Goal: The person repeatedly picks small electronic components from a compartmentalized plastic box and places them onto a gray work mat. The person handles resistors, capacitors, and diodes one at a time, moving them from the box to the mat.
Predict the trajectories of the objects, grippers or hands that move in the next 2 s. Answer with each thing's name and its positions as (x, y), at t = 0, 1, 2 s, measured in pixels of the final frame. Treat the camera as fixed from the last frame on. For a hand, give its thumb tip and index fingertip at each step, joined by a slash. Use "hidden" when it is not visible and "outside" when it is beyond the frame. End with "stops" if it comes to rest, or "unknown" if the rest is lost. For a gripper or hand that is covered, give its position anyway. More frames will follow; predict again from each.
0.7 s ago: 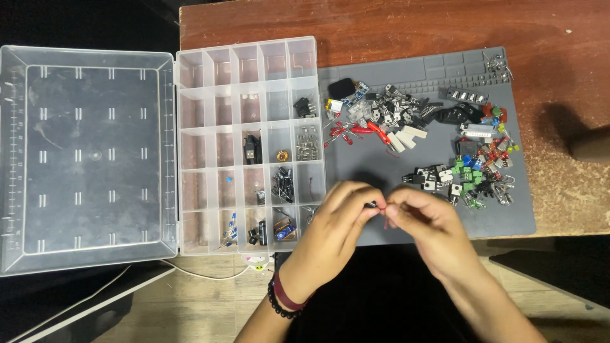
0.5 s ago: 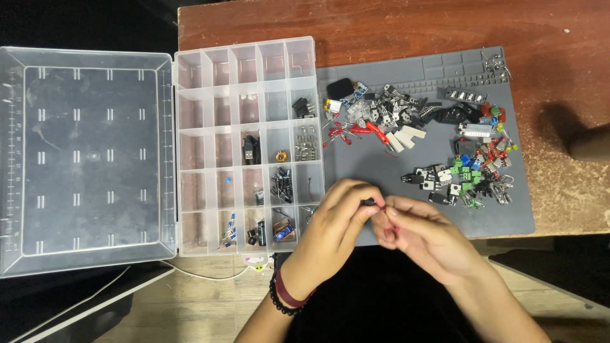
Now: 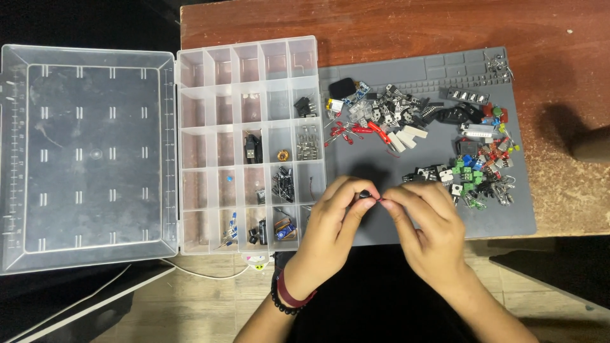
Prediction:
right hand: (388, 202)/(386, 196) (394, 210)/(397, 224) (396, 216)/(390, 222)

